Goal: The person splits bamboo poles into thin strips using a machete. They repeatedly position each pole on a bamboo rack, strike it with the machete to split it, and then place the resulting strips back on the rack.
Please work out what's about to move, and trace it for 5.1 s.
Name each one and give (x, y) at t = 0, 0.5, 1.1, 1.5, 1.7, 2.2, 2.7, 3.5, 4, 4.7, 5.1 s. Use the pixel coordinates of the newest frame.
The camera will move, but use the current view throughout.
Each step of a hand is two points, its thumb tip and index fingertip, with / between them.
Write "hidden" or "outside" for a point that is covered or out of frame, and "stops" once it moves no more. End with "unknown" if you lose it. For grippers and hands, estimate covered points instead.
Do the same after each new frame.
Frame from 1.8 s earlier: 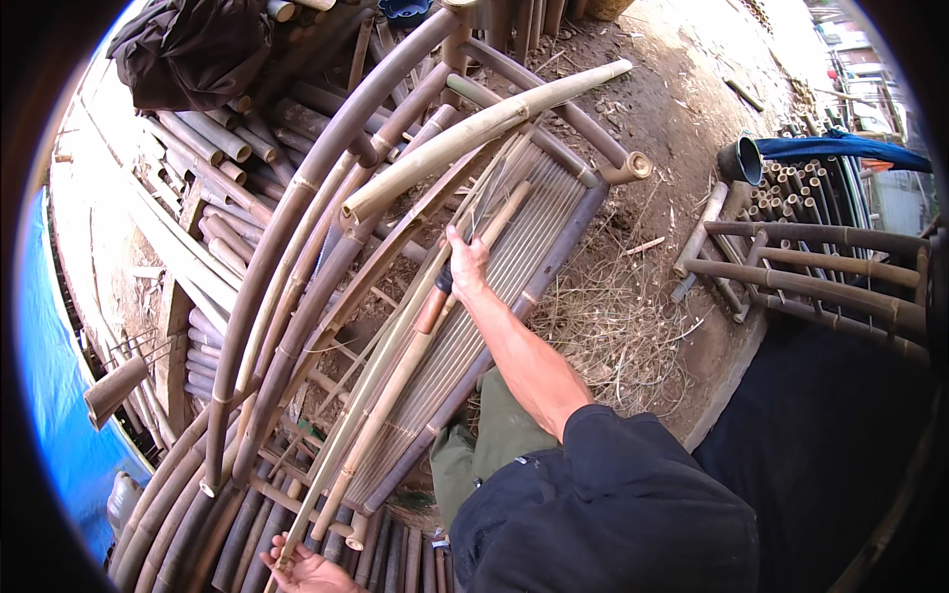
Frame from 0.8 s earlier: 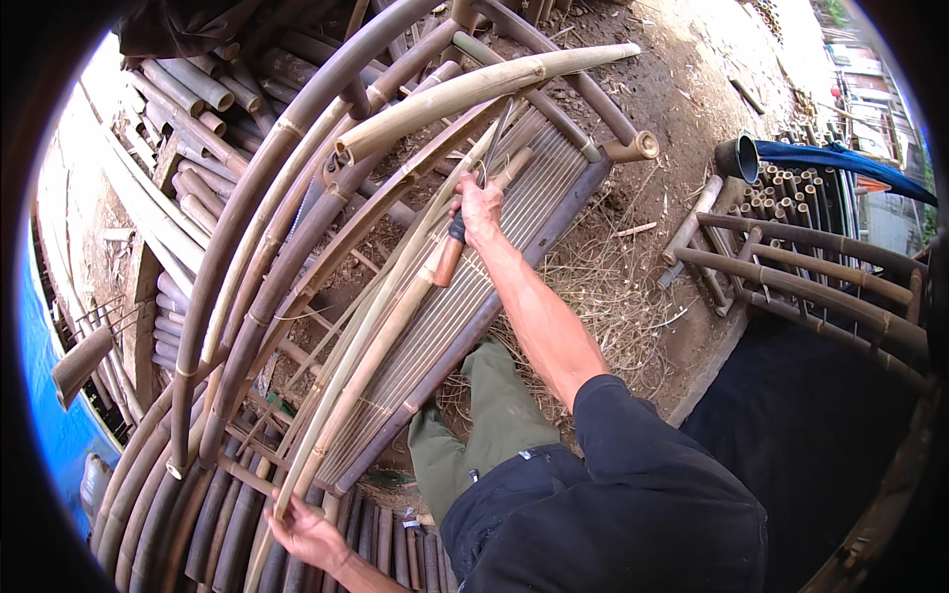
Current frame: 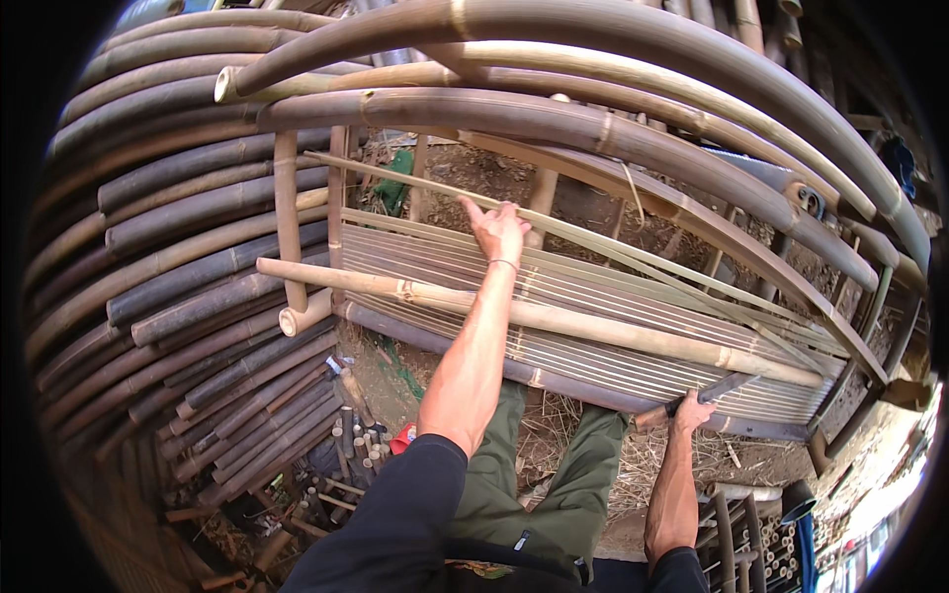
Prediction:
machete with wooden handle: (700, 396) (697, 391) (697, 391) (697, 391) (697, 391) (697, 391) (697, 391) (697, 391) (697, 391) (692, 440) outside
long thin bamboo strip: (556, 227) (564, 203) (567, 252) (566, 260) (565, 262) (709, 295) (709, 295) (709, 295) (709, 295) (709, 295) hidden
long thin bamboo strip: (611, 256) (575, 234) (558, 304) (554, 308) (553, 308) (582, 337) (582, 337) (582, 337) (582, 337) (678, 368) (632, 520)
left hand: (508, 204)/(457, 200) (520, 188)/(471, 186) (517, 237)/(470, 237) (513, 241)/(472, 241) (515, 247)/(469, 247) (530, 244)/(496, 235) (648, 229)/(669, 182) (694, 255)/(708, 229) (654, 278)/(641, 272) (604, 336)/(600, 326) (642, 537)/(640, 529)
right hand: (692, 387)/(715, 399) (602, 267)/(608, 241) (606, 340)/(599, 323) (603, 343)/(590, 328) (602, 342)/(590, 329) (602, 345)/(593, 316) (826, 348)/(806, 347) (809, 289)/(817, 277) (763, 377)/(772, 377) (669, 441)/(669, 444) (643, 585)/(671, 591)

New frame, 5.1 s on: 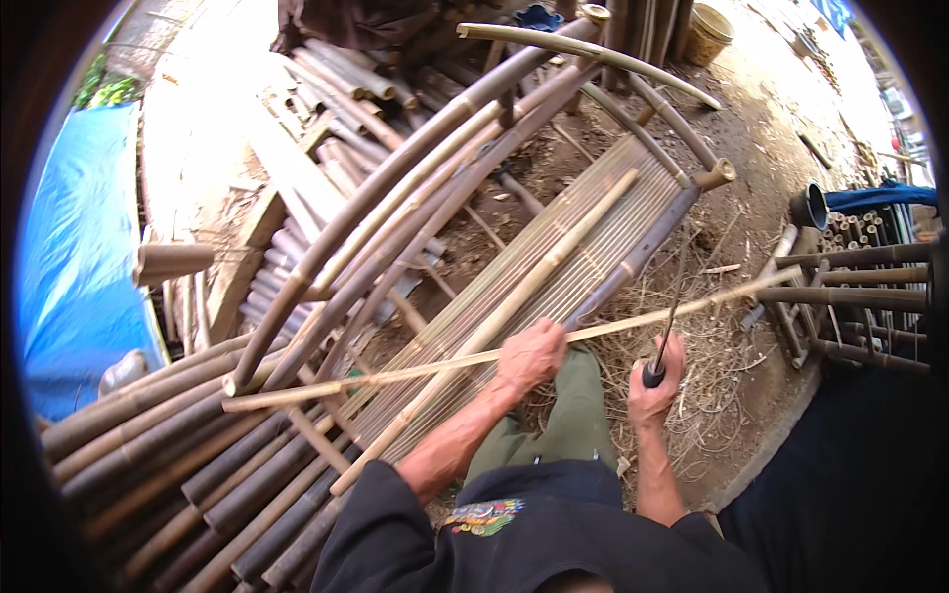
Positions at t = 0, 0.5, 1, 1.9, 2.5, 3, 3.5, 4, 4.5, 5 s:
machete with wooden handle: (663, 344) (654, 452) (702, 542) outside (673, 557) (670, 527) (685, 425) (669, 399) (685, 416) (739, 440)
long thin bamboo strip: (534, 345) (425, 437) outside outside outside (760, 545) (778, 454) (733, 414) (713, 442) (615, 463)
left hand: (561, 346)/(553, 345) (187, 434)/(190, 381) unknown
right hand: (637, 366)/(653, 342) (627, 485)/(629, 478) (669, 555)/(692, 541) outside (679, 572)/(668, 573) (656, 537)/(644, 540) (677, 441)/(673, 450) (666, 405)/(665, 413) (687, 407)/(671, 408) (734, 425)/(721, 425)

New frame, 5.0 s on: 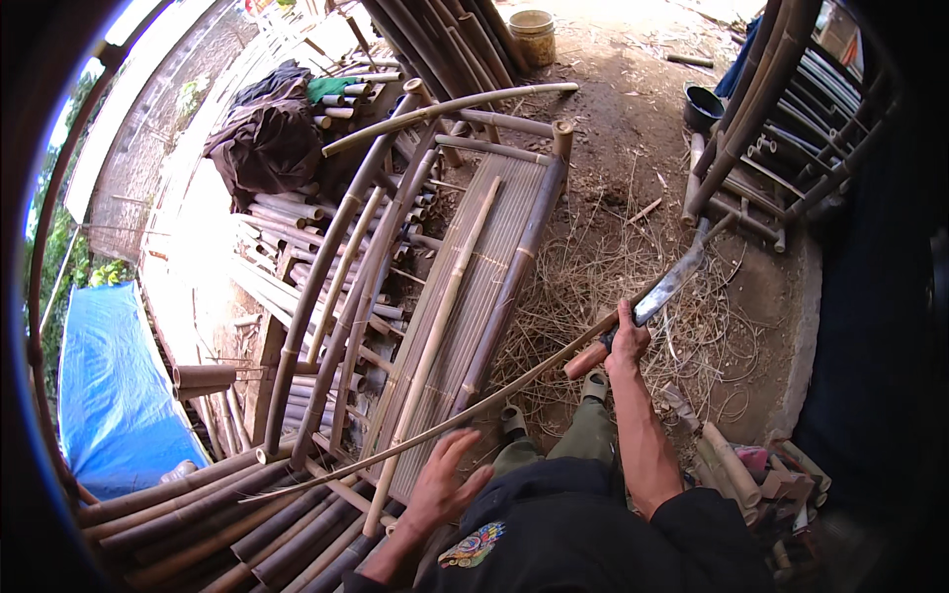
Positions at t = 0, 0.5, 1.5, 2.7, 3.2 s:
machete with wooden handle: (642, 310) (545, 315) (514, 390) (641, 268) (580, 347)
long thin bamboo strip: (519, 382) (504, 339) (545, 343) (543, 339) (563, 363)
left hand: (485, 463)/(472, 433) (469, 412)/(485, 403) (493, 453)/(497, 429) (478, 444)/(490, 420) (523, 430)/(536, 400)
right hand: (627, 300)/(621, 310) (542, 352)/(577, 329) (539, 401)/(572, 372) (660, 322)/(673, 319) (582, 399)/(612, 367)

